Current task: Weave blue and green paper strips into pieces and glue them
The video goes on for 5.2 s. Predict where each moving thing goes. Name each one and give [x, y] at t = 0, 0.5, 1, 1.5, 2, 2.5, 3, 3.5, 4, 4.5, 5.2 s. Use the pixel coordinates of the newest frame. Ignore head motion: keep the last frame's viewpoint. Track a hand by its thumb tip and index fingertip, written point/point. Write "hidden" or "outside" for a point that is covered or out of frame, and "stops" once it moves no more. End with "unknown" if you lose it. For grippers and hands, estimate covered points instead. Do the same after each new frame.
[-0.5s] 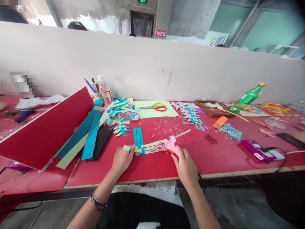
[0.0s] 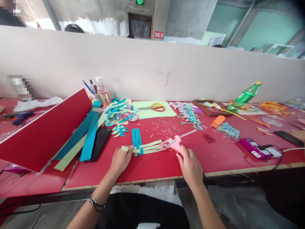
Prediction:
pink hot glue gun: [175, 144] [182, 143] [188, 142] [192, 137] [193, 139] [193, 139] [193, 139] [193, 139] [193, 139] [192, 138] [186, 132]
woven blue and green paper strip piece: [138, 149] [138, 149] [138, 149] [140, 148] [141, 147] [141, 148] [141, 148] [141, 148] [140, 148] [138, 149] [133, 153]
left hand: [133, 146]/[131, 155] [133, 146]/[132, 155] [133, 146]/[131, 155] [140, 155]/[143, 154] [142, 156]/[144, 153] [142, 156]/[144, 154] [142, 156]/[143, 154] [142, 156]/[143, 154] [141, 156]/[143, 153] [134, 151]/[130, 149] [129, 150]/[128, 144]
right hand: [179, 154]/[181, 146] [187, 153]/[188, 146] [193, 152]/[195, 145] [191, 144]/[192, 138] [154, 161]/[145, 152] [158, 159]/[153, 150] [151, 161]/[150, 151] [163, 157]/[163, 149] [166, 154]/[166, 147] [196, 144]/[196, 145] [172, 117]/[169, 117]

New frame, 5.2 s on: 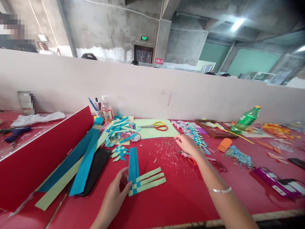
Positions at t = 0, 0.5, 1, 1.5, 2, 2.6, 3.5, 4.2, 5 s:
red and yellow scissors: [156, 126] [156, 126] [155, 125] [170, 129] [154, 155] [153, 156] stops
woven blue and green paper strip piece: [135, 184] [132, 184] [128, 184] [127, 145] [124, 138] [124, 140] stops

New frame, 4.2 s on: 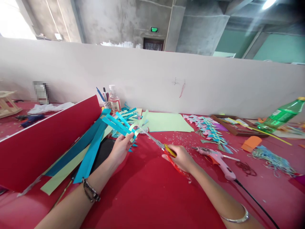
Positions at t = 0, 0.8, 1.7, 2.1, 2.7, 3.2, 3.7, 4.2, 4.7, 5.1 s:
red and yellow scissors: [164, 149] [163, 149] [163, 149] [163, 149] [163, 149] [168, 147] [170, 145] [177, 141] [171, 143] [171, 155]
woven blue and green paper strip piece: [132, 130] [131, 130] [131, 131] [132, 132] [132, 132] [130, 133] [128, 137] [135, 141] [131, 140] [132, 144]
left hand: [134, 133]/[132, 135] [133, 132]/[134, 134] [134, 133]/[135, 134] [135, 134]/[135, 135] [136, 134]/[136, 135] [134, 133]/[133, 135] [129, 133]/[129, 137] [137, 145]/[138, 137] [133, 144]/[133, 137] [138, 148]/[137, 149]
right hand: [163, 154]/[168, 156] [161, 158]/[162, 150] [161, 157]/[163, 148] [162, 158]/[163, 149] [162, 158]/[164, 152] [165, 153]/[172, 155] [167, 147]/[172, 154] [172, 142]/[174, 147] [172, 146]/[169, 152] [181, 143]/[173, 170]

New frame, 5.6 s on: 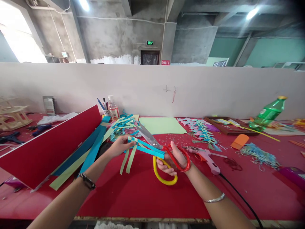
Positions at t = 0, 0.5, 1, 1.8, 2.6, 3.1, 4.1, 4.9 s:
red and yellow scissors: [161, 151] [167, 141] [165, 139] [162, 142] [164, 142] [159, 146] [156, 151] [156, 150]
woven blue and green paper strip piece: [133, 141] [127, 128] [126, 128] [149, 146] [151, 143] [126, 124] stops
left hand: [137, 143]/[137, 145] [132, 131]/[130, 125] [128, 130]/[123, 132] [143, 140]/[142, 133] [147, 147]/[149, 152] [122, 131]/[124, 132] [121, 132]/[123, 132] [122, 132]/[123, 135]
right hand: [172, 139]/[163, 164] [180, 134]/[169, 153] [166, 145]/[161, 147] [152, 150]/[151, 150] [153, 149]/[153, 148] [154, 152]/[159, 152] [153, 157]/[160, 158] [155, 157]/[163, 159]

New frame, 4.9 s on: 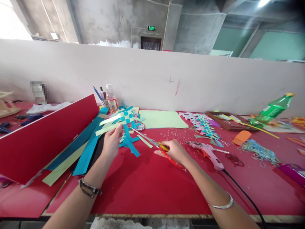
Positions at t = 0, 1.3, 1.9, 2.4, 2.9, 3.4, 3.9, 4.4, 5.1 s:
red and yellow scissors: [158, 145] [157, 147] [156, 147] [157, 146] [157, 146] [163, 136] [167, 135] [163, 139] [160, 144]
woven blue and green paper strip piece: [126, 117] [124, 116] [125, 118] [126, 119] [124, 118] [152, 133] [156, 142] [139, 127] [126, 119]
left hand: [122, 125]/[123, 128] [120, 124]/[122, 125] [123, 126]/[124, 127] [124, 127]/[125, 128] [120, 126]/[121, 127] [141, 144]/[146, 138] [141, 139]/[145, 132] [134, 132]/[132, 139] [123, 127]/[122, 133]
right hand: [158, 152]/[166, 154] [154, 158]/[160, 153] [153, 157]/[159, 152] [154, 156]/[161, 152] [155, 154]/[164, 153] [162, 140]/[164, 150] [160, 142]/[164, 150] [156, 148]/[164, 144] [156, 152]/[164, 149]

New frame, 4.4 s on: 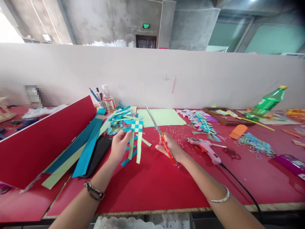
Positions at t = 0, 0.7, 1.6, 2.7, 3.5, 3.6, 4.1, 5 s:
red and yellow scissors: [162, 137] [159, 142] stops
woven blue and green paper strip piece: [136, 126] [124, 119] [126, 121] [127, 120] [126, 119] [125, 118] stops
left hand: [132, 132]/[131, 138] [121, 127]/[120, 133] [125, 129]/[124, 134] [123, 128]/[126, 132] [123, 128]/[125, 130] [121, 127]/[124, 129] [120, 127]/[126, 127] [121, 127]/[129, 123]
right hand: [155, 146]/[162, 142] [155, 150]/[163, 146] [156, 149]/[164, 149] [157, 149]/[167, 151] [156, 155]/[161, 148] [156, 154]/[161, 148] [155, 154]/[162, 150] [156, 153]/[163, 150]

